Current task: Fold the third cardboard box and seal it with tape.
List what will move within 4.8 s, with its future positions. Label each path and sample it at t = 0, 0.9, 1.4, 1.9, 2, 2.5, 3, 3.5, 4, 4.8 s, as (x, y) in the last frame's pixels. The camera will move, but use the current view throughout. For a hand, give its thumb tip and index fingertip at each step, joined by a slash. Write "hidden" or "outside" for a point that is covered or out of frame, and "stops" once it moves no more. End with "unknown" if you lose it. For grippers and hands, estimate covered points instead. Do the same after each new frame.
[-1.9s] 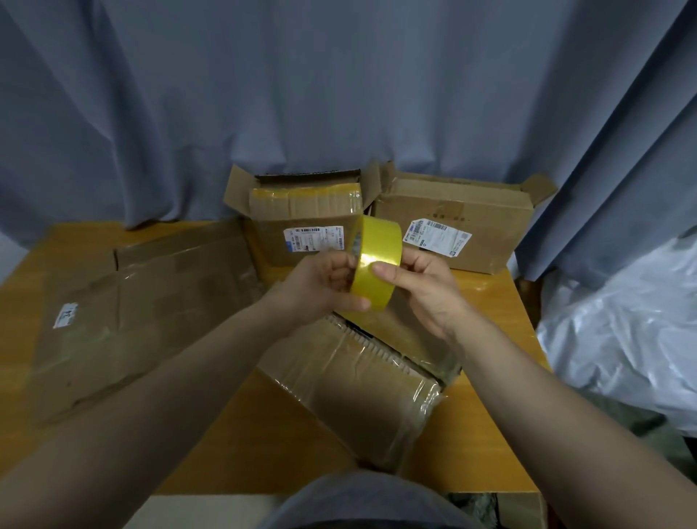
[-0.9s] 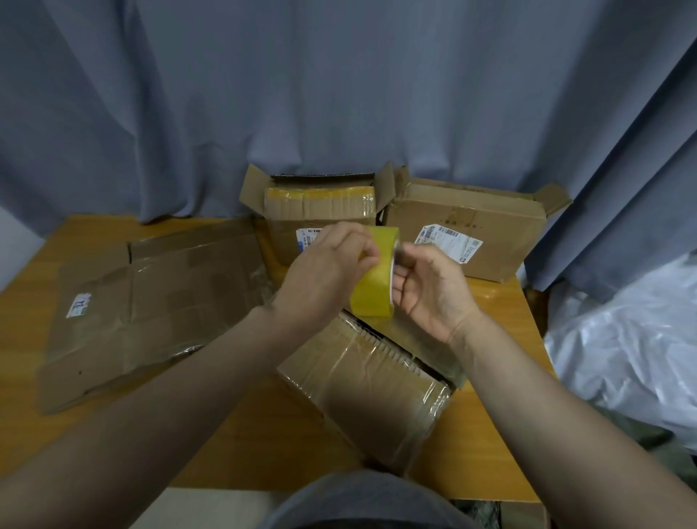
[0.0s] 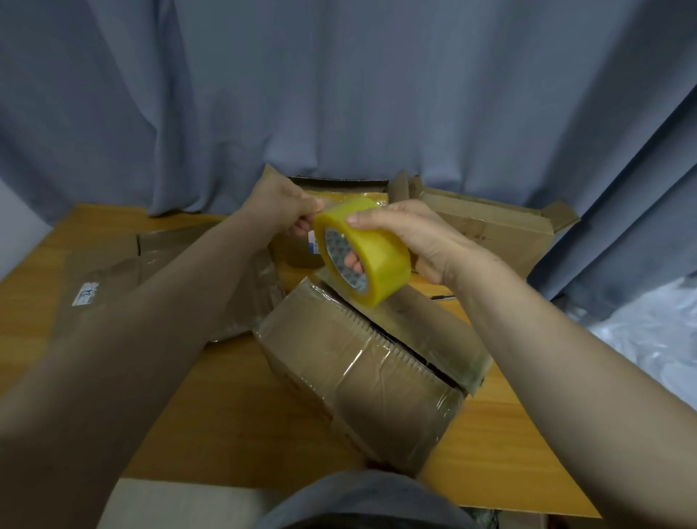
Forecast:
yellow packing tape roll: (362, 252) (372, 311) (367, 309) (367, 311) (367, 312) (371, 310) (439, 353) (488, 382) (538, 454) (513, 447)
brown cardboard box with center seam: (376, 360) (376, 360) (376, 360) (376, 360) (367, 369) (373, 366) (367, 353) (367, 348) (374, 348) (369, 346)
left hand: (322, 201)/(315, 215) (267, 244)/(263, 257) (293, 289)/(291, 296) (307, 279)/(303, 291) (322, 266)/(320, 292) (334, 273)/(318, 304) (338, 281)/(321, 271) (362, 291)/(345, 266) (366, 293)/(346, 267) (441, 347)/(429, 309)
right hand: (343, 223)/(342, 237) (346, 267)/(364, 296) (340, 271)/(358, 294) (339, 274)/(358, 301) (338, 275)/(359, 300) (353, 280)/(359, 315) (408, 306)/(423, 332) (437, 330)/(473, 366) (470, 379)/(505, 400) (460, 393)/(496, 430)

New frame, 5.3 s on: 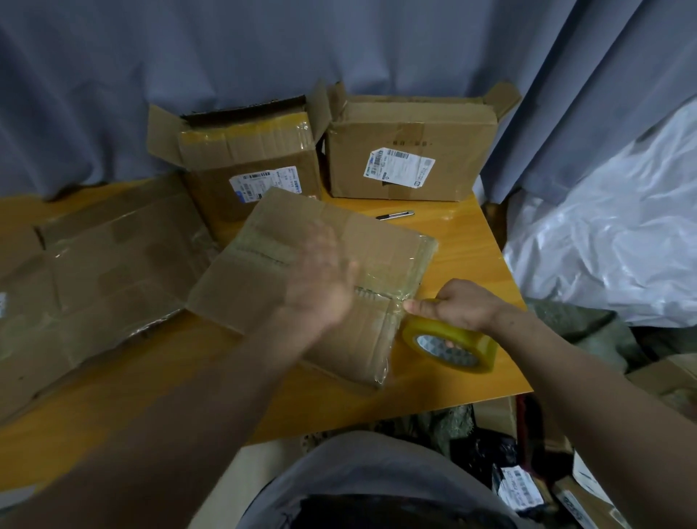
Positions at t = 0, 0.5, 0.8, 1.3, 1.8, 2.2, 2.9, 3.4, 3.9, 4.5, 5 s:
yellow packing tape roll: (449, 342) (443, 345) (439, 352) (416, 349) (416, 349) (416, 349) (416, 349) (416, 349) (416, 349) (416, 349) (312, 377)
brown cardboard box with center seam: (314, 281) (316, 280) (315, 276) (310, 262) (308, 260) (312, 257) (319, 257) (288, 255) (248, 250) (246, 257) (253, 265)
slim metal utility knife: (394, 215) (394, 215) (394, 215) (394, 215) (394, 215) (386, 221) (405, 218) (372, 222) (321, 222) (270, 251) (248, 297)
left hand: (353, 254)/(327, 221) (417, 297)/(369, 238) (410, 297)/(371, 246) (393, 296)/(357, 241) (384, 291)/(356, 241) (386, 290)/(359, 237) (380, 297)/(376, 247) (351, 311)/(340, 248) (296, 314)/(290, 244) (279, 331)/(264, 329) (315, 331)/(278, 345)
right hand: (400, 303)/(436, 329) (414, 314)/(431, 333) (413, 318)/(417, 318) (440, 266)/(431, 279) (393, 227)/(397, 217) (399, 222)/(400, 226) (378, 242)/(383, 247) (343, 238)/(351, 244) (299, 230)/(325, 253) (288, 254)/(289, 248) (274, 336)/(263, 266)

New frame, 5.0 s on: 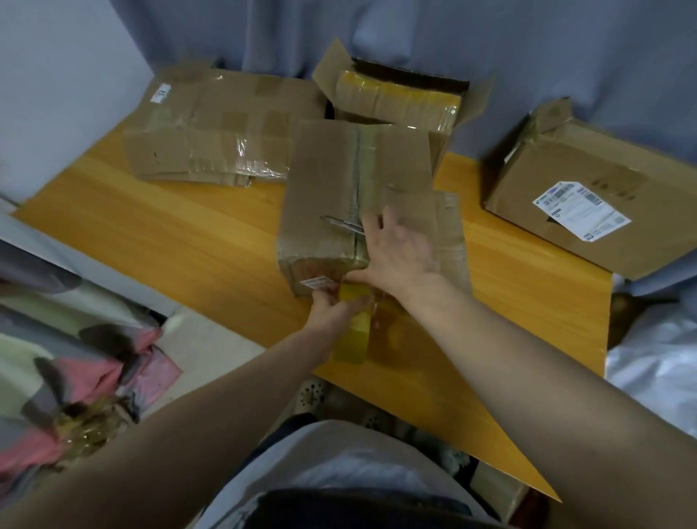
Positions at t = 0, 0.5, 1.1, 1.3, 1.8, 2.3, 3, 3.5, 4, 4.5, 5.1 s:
yellow packing tape roll: (353, 329) (353, 339) (355, 351) (358, 351) (359, 352) (359, 351) (364, 366) (436, 382) (482, 365) (494, 367) (514, 366)
brown cardboard box with center seam: (362, 207) (368, 217) (368, 217) (368, 217) (368, 217) (368, 217) (370, 219) (375, 232) stops
slim metal utility knife: (346, 226) (366, 215) (407, 296) (406, 298) (421, 331) (451, 377) stops
left hand: (378, 294)/(340, 288) (356, 294)/(352, 293) (359, 298)/(357, 298) (355, 302)/(354, 300) (366, 302)/(363, 308) (364, 304)/(362, 307) (366, 315)/(368, 316) (453, 338)/(452, 342) (513, 351)/(504, 330) (518, 323)/(510, 332) (524, 349)/(528, 318)
right hand: (344, 275)/(369, 214) (350, 223)/(363, 207) (405, 288)/(411, 293) (411, 289)/(417, 301) (424, 326)/(428, 322) (384, 287)/(387, 254) (376, 289)/(376, 232) (457, 352)/(459, 342) (522, 325)/(517, 328) (525, 338)/(528, 322) (547, 338)/(543, 333)

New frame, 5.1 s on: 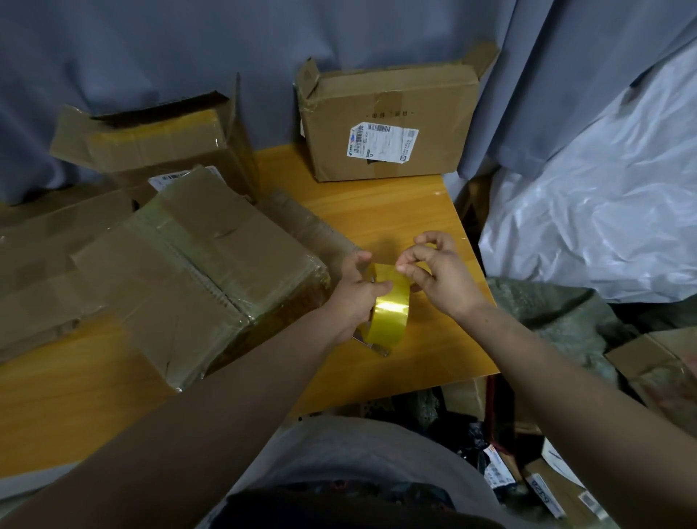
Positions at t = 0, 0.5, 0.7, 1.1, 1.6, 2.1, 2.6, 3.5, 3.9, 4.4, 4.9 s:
yellow packing tape roll: (388, 305) (400, 302) (405, 295) (402, 294) (405, 288) stops
left hand: (393, 283)/(381, 257) (392, 258)/(393, 267) (387, 258)/(386, 259) (345, 228)/(352, 210) (194, 238)/(171, 218) (176, 196)/(148, 198) (229, 316)/(207, 269) (263, 306)/(247, 260) (258, 311)/(248, 265) (266, 317)/(253, 272) (160, 209)/(142, 212)
right hand: (400, 264)/(397, 262) (411, 238)/(417, 248) (393, 296)/(393, 283) (397, 284)/(393, 276) (213, 287)/(219, 245) (217, 280)/(216, 241) (225, 271)/(219, 244) (253, 257)/(241, 239) (260, 249)/(248, 230) (265, 249)/(248, 230) (207, 269)/(206, 248)

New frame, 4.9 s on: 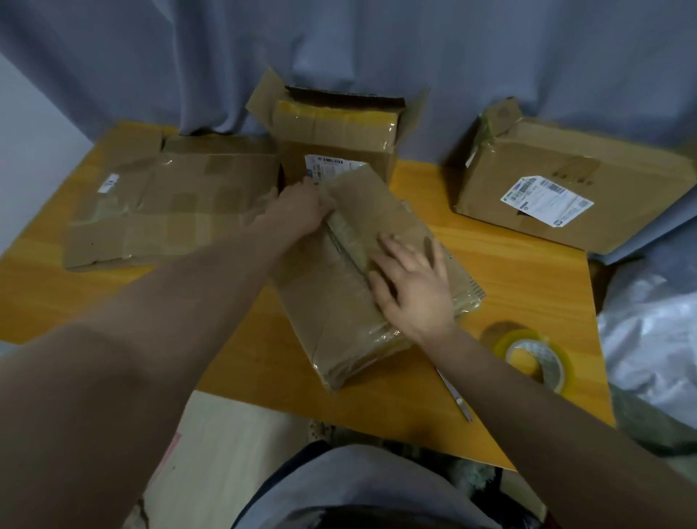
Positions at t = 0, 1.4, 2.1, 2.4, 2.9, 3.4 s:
brown cardboard box with center seam: (354, 267) (322, 265) (361, 286) (360, 287) (355, 289) (340, 290)
left hand: (330, 195)/(308, 190) (205, 280)/(200, 303) (266, 277)/(247, 303) (316, 286)/(284, 254) (397, 274)/(354, 232) (439, 338)/(412, 247)
right hand: (369, 273)/(366, 250) (320, 174)/(343, 142) (304, 268)/(309, 229) (313, 266)/(309, 231) (513, 246)/(500, 229) (511, 396)/(515, 378)

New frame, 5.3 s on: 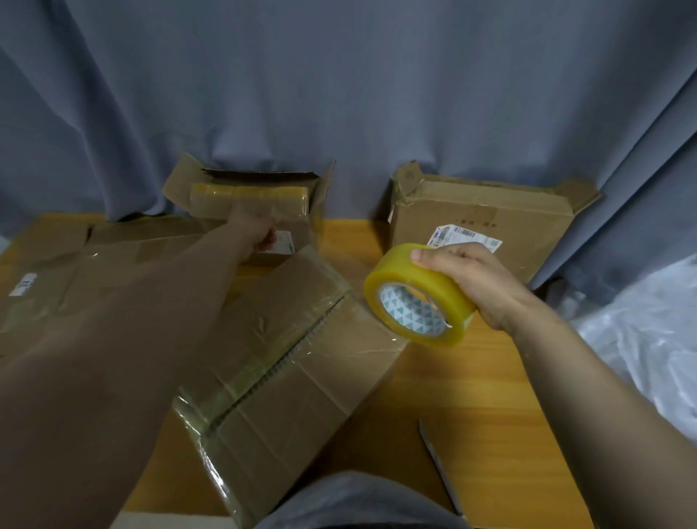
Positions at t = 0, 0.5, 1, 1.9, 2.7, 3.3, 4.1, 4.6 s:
yellow packing tape roll: (419, 297) (405, 277) (405, 282) (468, 356) (445, 367) (436, 377) (407, 413) (401, 397)
brown cardboard box with center seam: (285, 371) (285, 371) (288, 360) (303, 371) (297, 371) (279, 356) (259, 366) (257, 364)
slim metal utility knife: (440, 469) (440, 469) (440, 469) (440, 469) (440, 469) (440, 469) (440, 469) (447, 488)
right hand: (400, 256)/(411, 277) (378, 233)/(397, 256) (373, 239)/(395, 264) (427, 305)/(466, 328) (397, 323)/(445, 344) (412, 322)/(437, 351) (390, 374)/(398, 375) (425, 470)/(436, 435)

